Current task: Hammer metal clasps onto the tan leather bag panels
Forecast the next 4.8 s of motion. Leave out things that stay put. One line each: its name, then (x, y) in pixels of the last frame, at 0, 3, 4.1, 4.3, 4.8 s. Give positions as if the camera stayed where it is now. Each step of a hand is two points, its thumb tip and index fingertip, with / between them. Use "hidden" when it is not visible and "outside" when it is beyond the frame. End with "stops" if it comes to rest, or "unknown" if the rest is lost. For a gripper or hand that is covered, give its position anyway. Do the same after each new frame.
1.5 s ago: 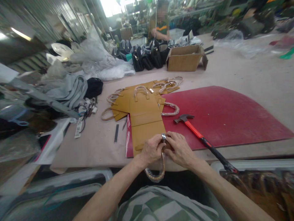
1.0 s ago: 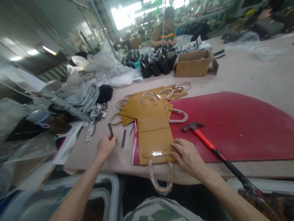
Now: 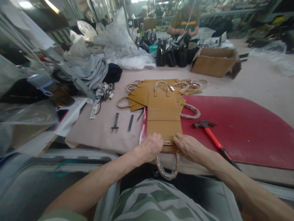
flat dark metal chisel punch: (130, 123) (130, 123) (144, 123) (151, 128) (153, 142)
left hand: (158, 145)/(159, 146) (122, 119)/(122, 119) (148, 127)/(146, 125) (156, 132)/(153, 129) (158, 143)/(159, 140)

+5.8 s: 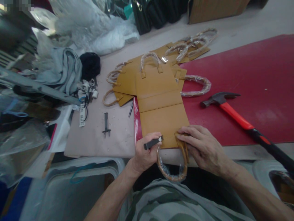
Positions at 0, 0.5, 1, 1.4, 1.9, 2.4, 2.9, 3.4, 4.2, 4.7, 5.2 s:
flat dark metal chisel punch: (153, 143) (153, 144) (153, 141) (153, 140) (155, 139) (158, 136) (157, 136) (158, 137) (149, 131) (147, 129) (146, 129)
left hand: (159, 142)/(159, 138) (159, 143)/(160, 139) (159, 140)/(161, 137) (159, 140)/(160, 137) (159, 140)/(162, 136) (161, 139)/(164, 137) (160, 139)/(163, 136) (161, 139)/(163, 136) (157, 133)/(154, 131) (152, 132)/(149, 128) (153, 133)/(150, 128)

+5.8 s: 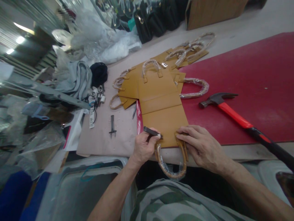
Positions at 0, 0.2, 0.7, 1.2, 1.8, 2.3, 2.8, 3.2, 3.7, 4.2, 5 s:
flat dark metal chisel punch: (153, 132) (154, 132) (154, 133) (157, 133) (157, 135) (157, 134) (156, 133) (158, 133) (161, 134) (160, 134) (158, 133)
left hand: (157, 135)/(159, 134) (158, 136)/(160, 134) (159, 136)/(160, 134) (161, 136)/(163, 134) (161, 137)/(163, 135) (161, 138)/(163, 135) (162, 136)/(164, 134) (163, 136)/(166, 134) (165, 137)/(167, 135) (166, 137)/(168, 135) (164, 136)/(165, 134)

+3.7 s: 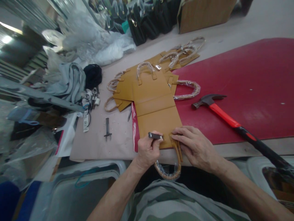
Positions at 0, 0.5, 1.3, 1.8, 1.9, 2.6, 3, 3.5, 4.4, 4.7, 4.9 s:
tan leather bag panel with handles: (155, 107) (155, 107) (155, 107) (155, 107) (155, 107) (155, 107) (155, 107) (159, 115) (158, 118) (157, 116) (156, 115)
flat dark metal chisel punch: (155, 136) (155, 136) (153, 135) (153, 135) (153, 136) (152, 135) (153, 134) (148, 143) (145, 139) (147, 136) (148, 135)
left hand: (159, 138)/(162, 136) (160, 138)/(162, 136) (158, 137)/(160, 135) (158, 137)/(160, 136) (158, 137)/(160, 136) (158, 136)/(160, 134) (158, 137)/(160, 135) (156, 146)/(155, 144) (154, 139)/(150, 138) (156, 138)/(152, 136) (158, 137)/(154, 135)
right hand: (180, 142)/(172, 138) (181, 143)/(172, 139) (181, 143)/(171, 139) (181, 142)/(171, 139) (181, 142)/(171, 139) (180, 142)/(171, 139) (181, 142)/(172, 139) (191, 162)/(188, 158) (162, 167)/(162, 170) unknown

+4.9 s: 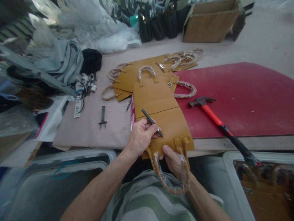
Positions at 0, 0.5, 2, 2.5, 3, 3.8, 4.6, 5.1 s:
tan leather bag panel with handles: (157, 108) (155, 108) (153, 109) hidden hidden (154, 100) stops
claw hammer with red and black handle: (217, 121) (217, 121) (217, 121) (217, 121) (217, 121) (217, 121) (217, 122) (228, 116)
flat dark metal chisel punch: (152, 122) (151, 125) (147, 127) (148, 126) (148, 114) (153, 122) (156, 122) (158, 121)
left hand: (162, 124)/(156, 124) (161, 128)/(156, 128) (156, 130)/(153, 131) (156, 132)/(154, 131) (154, 122)/(155, 121) (156, 126)/(158, 125) stops
right hand: (163, 145)/(162, 157) (163, 144)/(161, 156) (156, 141)/(154, 151) unknown

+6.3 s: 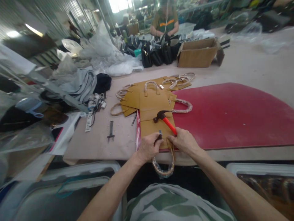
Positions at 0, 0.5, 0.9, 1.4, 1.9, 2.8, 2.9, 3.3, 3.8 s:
claw hammer with red and black handle: (173, 129) (173, 129) (174, 129) (174, 129) (174, 130) (178, 125) (186, 122) (199, 125) (199, 133)
flat dark metal chisel punch: (159, 136) (148, 135) (150, 137) (151, 137) (152, 137) (156, 136) stops
left hand: (161, 140)/(162, 139) (153, 138)/(153, 136) (154, 139)/(156, 138) (155, 139)/(157, 138) (155, 139)/(157, 138) (157, 140)/(159, 139) stops
right hand: (170, 136)/(173, 135) (170, 136)/(174, 136) (170, 137)/(174, 136) (170, 137)/(174, 136) (170, 137)/(174, 136) (180, 128)/(185, 136) (186, 128)/(193, 138) (195, 137)/(205, 147) (204, 142)/(208, 152)

